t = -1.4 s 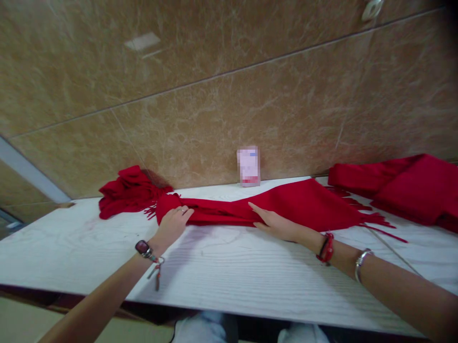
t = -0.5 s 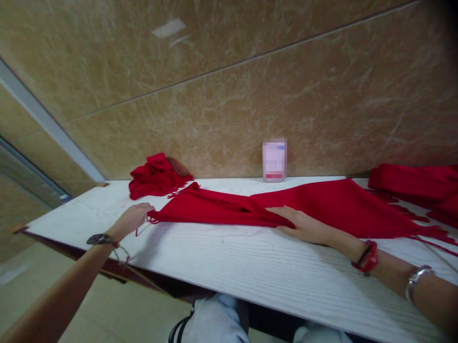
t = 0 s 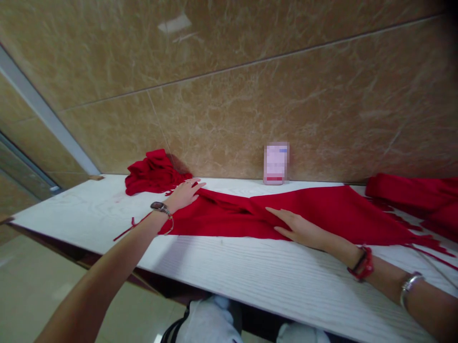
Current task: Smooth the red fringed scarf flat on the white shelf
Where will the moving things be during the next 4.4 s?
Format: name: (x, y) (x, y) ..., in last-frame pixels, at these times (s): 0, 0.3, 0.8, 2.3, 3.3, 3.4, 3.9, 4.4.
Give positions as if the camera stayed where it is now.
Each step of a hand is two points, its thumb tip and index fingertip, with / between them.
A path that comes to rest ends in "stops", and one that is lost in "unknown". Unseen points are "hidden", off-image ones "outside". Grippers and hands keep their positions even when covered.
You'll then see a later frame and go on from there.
left hand: (198, 194)/(205, 184) (209, 196)/(214, 188) (201, 194)/(209, 193) (144, 219)/(150, 221) (147, 226)/(152, 229) (169, 212)/(171, 213) (199, 197)/(198, 199) (209, 219)/(212, 206)
right hand: (274, 227)/(264, 208) (283, 226)/(265, 206) (277, 219)/(264, 206) (274, 237)/(260, 230) (275, 238)/(262, 232) (274, 239)/(260, 231) (274, 236)/(263, 237) (274, 239)/(260, 232)

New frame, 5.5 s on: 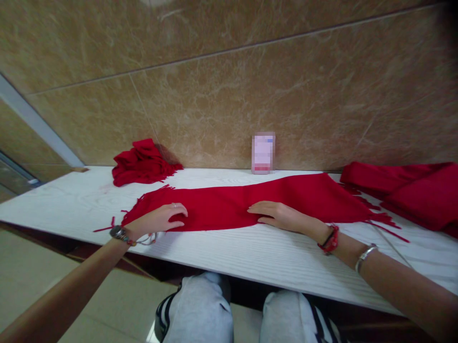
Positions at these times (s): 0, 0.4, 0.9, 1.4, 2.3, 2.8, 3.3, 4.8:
left hand: (185, 222)/(188, 219) (186, 220)/(188, 223) (182, 218)/(192, 217) (182, 213)/(186, 213) (190, 223)/(197, 210) (206, 206)/(209, 197) (242, 202)/(243, 192) (242, 200)/(239, 187)
right hand: (258, 221)/(246, 214) (258, 214)/(251, 211) (259, 215)/(250, 217) (260, 219)/(247, 210) (260, 228)/(245, 224) (257, 218)/(246, 209) (256, 223)/(247, 206) (316, 178)/(310, 173)

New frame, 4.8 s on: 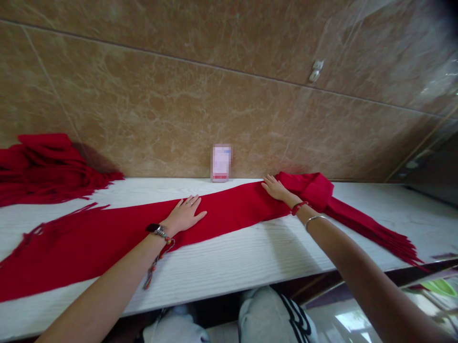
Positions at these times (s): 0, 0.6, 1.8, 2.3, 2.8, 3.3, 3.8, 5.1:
red fringed scarf: (206, 215) (208, 216) (200, 224) stops
left hand: (206, 212)/(201, 198) (217, 229)/(211, 208) (55, 211)/(43, 221) (58, 203)/(60, 188) (61, 230)/(56, 221) (42, 255)/(34, 248) outside/(17, 270) (34, 241)/(33, 237)
right hand: (263, 186)/(258, 182) (233, 221)/(228, 205) (201, 210)/(198, 201) (201, 210)/(199, 202) (201, 210)/(198, 202) (188, 228)/(176, 220) (183, 239)/(171, 230) (181, 240)/(172, 228)

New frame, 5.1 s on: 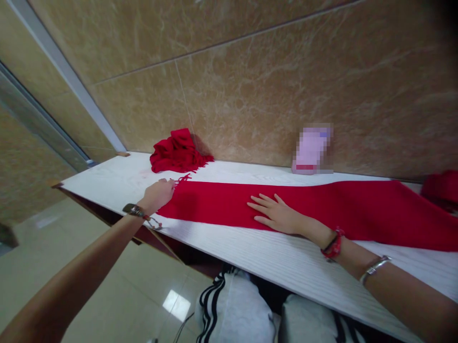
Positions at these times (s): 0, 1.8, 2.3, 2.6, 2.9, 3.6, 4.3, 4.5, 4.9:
red fringed scarf: (276, 208) (283, 202) (287, 204) (283, 203) (282, 206) (274, 206) stops
right hand: (254, 218)/(247, 205) (350, 221)/(341, 223) (359, 224)/(335, 212) (362, 226)/(334, 213) (342, 226)/(319, 216) (206, 217)/(202, 205) (209, 215)/(207, 215) (211, 211)/(208, 211) (214, 210)/(212, 212)

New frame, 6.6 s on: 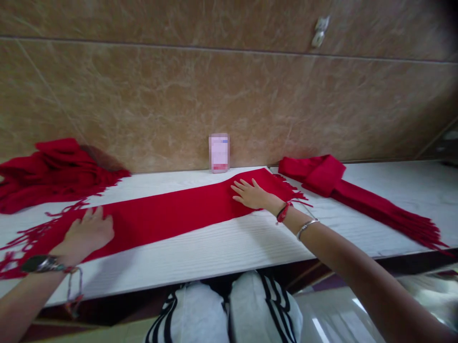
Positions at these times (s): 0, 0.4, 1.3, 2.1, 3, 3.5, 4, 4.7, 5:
left hand: (116, 223)/(119, 217) (199, 197)/(200, 188) (200, 197)/(199, 188) (203, 204)/(199, 191) (203, 209)/(201, 198) (186, 228)/(202, 221) (191, 217)/(202, 214) (191, 212)/(195, 213) (191, 216)/(196, 217)
right hand: (234, 197)/(230, 188) (251, 189)/(244, 184) (249, 175)/(248, 166) (215, 217)/(210, 202) (218, 218)/(210, 205) (219, 223)/(211, 218) (222, 208)/(214, 210) (220, 209)/(216, 207) (210, 216)/(209, 215)

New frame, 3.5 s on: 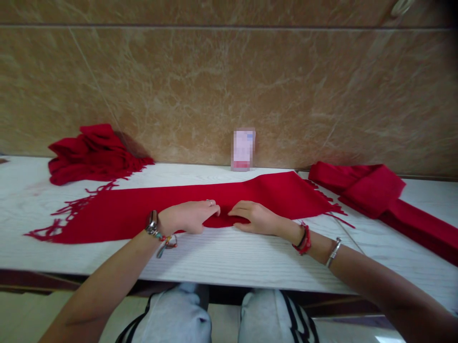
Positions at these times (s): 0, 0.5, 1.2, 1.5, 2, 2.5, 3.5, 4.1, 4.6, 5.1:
left hand: (200, 224)/(217, 220) (206, 214)/(217, 213) (206, 209)/(211, 211) (207, 212)/(211, 215) (207, 216)/(211, 219) (202, 224)/(210, 226) (206, 211)/(213, 198) (203, 217)/(213, 206) (202, 227)/(206, 223) (205, 222)/(205, 222)
right hand: (235, 226)/(226, 218) (239, 210)/(231, 210) (237, 210)/(233, 207) (225, 216)/(225, 214) (224, 215)/(226, 216) (223, 224)/(220, 225) (224, 225)/(217, 226) (226, 230)/(212, 230) (223, 222)/(221, 226) (222, 217)/(220, 220)

